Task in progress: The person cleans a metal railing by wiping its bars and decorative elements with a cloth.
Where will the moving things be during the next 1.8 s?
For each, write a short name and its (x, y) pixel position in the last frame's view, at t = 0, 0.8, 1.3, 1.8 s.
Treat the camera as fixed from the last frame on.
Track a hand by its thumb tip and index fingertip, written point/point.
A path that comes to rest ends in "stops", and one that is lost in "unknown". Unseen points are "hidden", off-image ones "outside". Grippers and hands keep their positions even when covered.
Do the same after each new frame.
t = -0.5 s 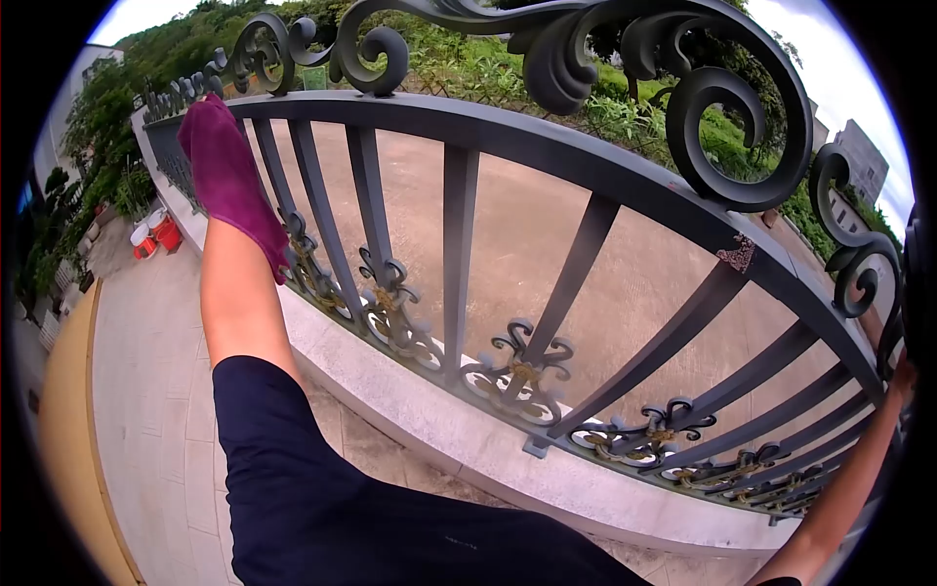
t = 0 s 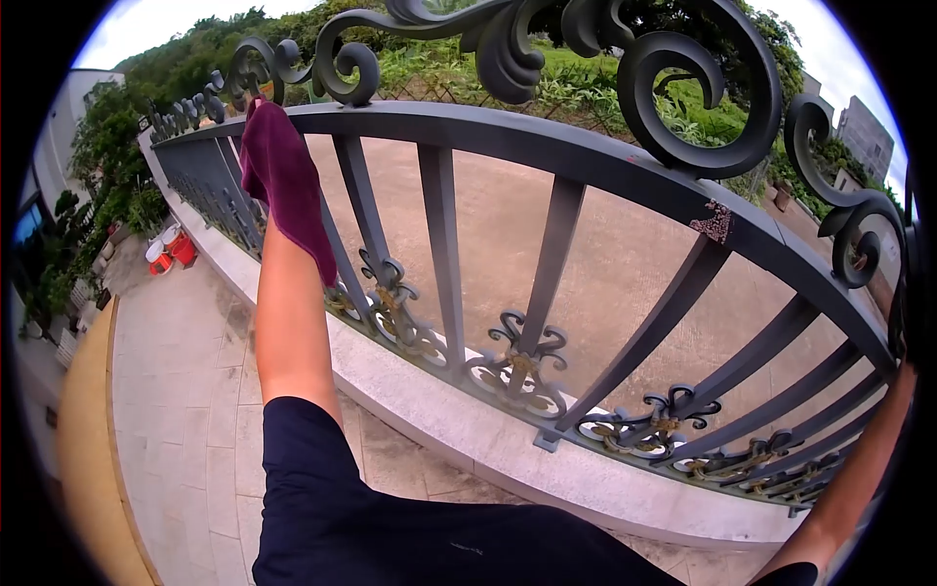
purple cloth: (284, 179) (599, 285) (763, 349) (793, 378)
left hand: (274, 112)/(245, 105) (617, 176)/(582, 104) (779, 291)/(806, 241) (811, 317)/(845, 273)

